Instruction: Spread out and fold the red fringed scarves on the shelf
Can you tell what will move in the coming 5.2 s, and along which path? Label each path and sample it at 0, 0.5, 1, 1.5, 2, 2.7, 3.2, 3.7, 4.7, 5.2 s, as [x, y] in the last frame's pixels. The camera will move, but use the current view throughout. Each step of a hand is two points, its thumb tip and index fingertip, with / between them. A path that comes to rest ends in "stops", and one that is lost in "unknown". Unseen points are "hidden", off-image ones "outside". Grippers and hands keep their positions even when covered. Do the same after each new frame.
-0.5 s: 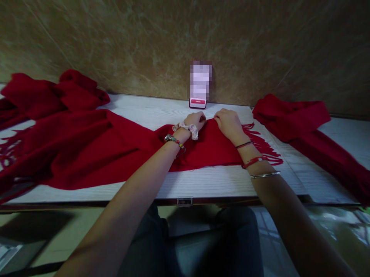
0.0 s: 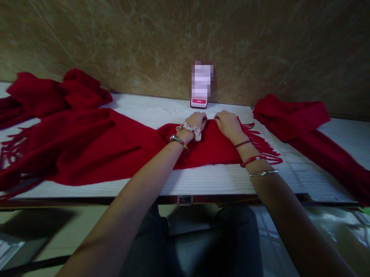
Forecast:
red fringed scarf: [149, 143] [149, 144] [150, 137] [156, 134] [153, 132] [158, 140] [158, 142] [159, 139] [163, 142] [163, 142]
left hand: [204, 120]/[205, 120] [203, 122]/[201, 121] [187, 137]/[189, 129] [198, 130]/[200, 125] [180, 118]/[183, 117] [125, 137]/[126, 124] [122, 135]/[119, 127] [127, 132]/[130, 121] [164, 131]/[168, 130] [118, 131]/[122, 126]
right hand: [217, 118]/[214, 118] [209, 132]/[206, 124] [213, 131]/[211, 122] [216, 125]/[214, 118] [195, 135]/[193, 127] [200, 140]/[196, 130] [208, 137]/[203, 130] [207, 134]/[202, 132] [207, 149]/[203, 149] [209, 153]/[204, 153]

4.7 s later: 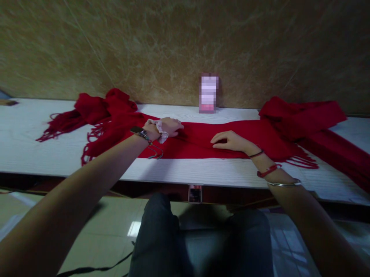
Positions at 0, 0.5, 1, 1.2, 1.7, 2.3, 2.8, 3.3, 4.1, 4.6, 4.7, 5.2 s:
left hand: [176, 133]/[180, 132] [142, 132]/[144, 129] unknown
right hand: [213, 147]/[210, 147] [214, 150]/[210, 150] [212, 153]/[211, 155] [210, 154]/[205, 154] [212, 154]/[207, 155] [214, 153]/[210, 155] [215, 157]/[211, 159] [211, 163]/[202, 153] [210, 160]/[201, 150] [203, 137]/[202, 128] [205, 138]/[203, 129] [206, 136]/[207, 128]

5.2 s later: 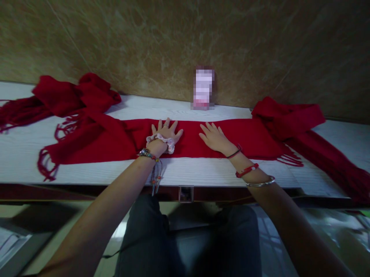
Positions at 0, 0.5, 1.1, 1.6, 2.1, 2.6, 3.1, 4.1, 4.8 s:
left hand: [182, 130]/[177, 122] [181, 130]/[181, 123] [181, 131]/[180, 123] [180, 132]/[181, 123] [209, 137]/[211, 129] [220, 133]/[219, 125] [174, 125]/[169, 118] unknown
right hand: [200, 135]/[201, 125] [200, 133]/[201, 124] [207, 127]/[209, 119] [225, 128]/[228, 121] [227, 128]/[229, 121] [229, 128]/[229, 121] [229, 128]/[229, 121] [201, 140]/[200, 130] [202, 140]/[200, 130]

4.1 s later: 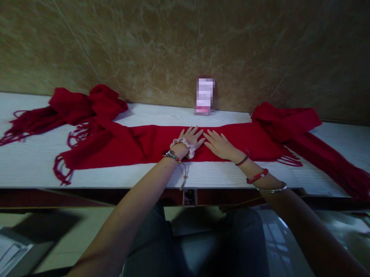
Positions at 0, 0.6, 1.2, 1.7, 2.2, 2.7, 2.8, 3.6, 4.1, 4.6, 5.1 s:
right hand: [205, 144]/[203, 134] [205, 144]/[203, 134] [232, 134]/[234, 127] [232, 133]/[235, 126] [231, 132]/[234, 124] [197, 140]/[196, 131] [199, 140]/[197, 132] [205, 138]/[205, 130] [184, 146]/[181, 136] [171, 147]/[169, 136] unknown

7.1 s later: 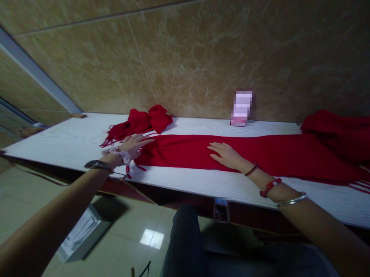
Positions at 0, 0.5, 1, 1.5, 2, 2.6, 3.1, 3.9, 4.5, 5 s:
left hand: [139, 148]/[150, 141] [135, 157]/[144, 153] [131, 158]/[138, 158] [150, 163]/[160, 160] [157, 160]/[167, 159] [155, 158]/[166, 156] [167, 160]/[172, 161] [160, 159]/[171, 157] [168, 164]/[173, 164] [171, 162]/[171, 161]
right hand: [210, 155]/[206, 148] [211, 155]/[206, 148] [211, 155]/[207, 148] [212, 156]/[207, 150] [211, 175]/[203, 162] [204, 172]/[199, 164] [205, 170]/[200, 168] [204, 169]/[197, 163] [202, 172]/[193, 164] [182, 169]/[183, 167]

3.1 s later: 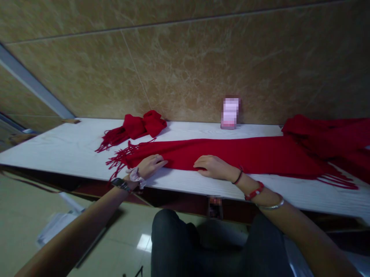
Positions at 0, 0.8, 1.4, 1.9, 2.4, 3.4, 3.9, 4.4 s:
left hand: [162, 163]/[167, 164] [156, 163]/[166, 160] [163, 167]/[168, 167] [165, 166]/[166, 164] [163, 165]/[164, 167] [170, 155]/[176, 150] [158, 143]/[156, 144] [154, 140]/[156, 140]
right hand: [197, 171]/[193, 170] [196, 170]/[190, 165] [194, 173]/[187, 167] [177, 171]/[177, 169] [178, 166]/[177, 168] [181, 173]/[175, 173] stops

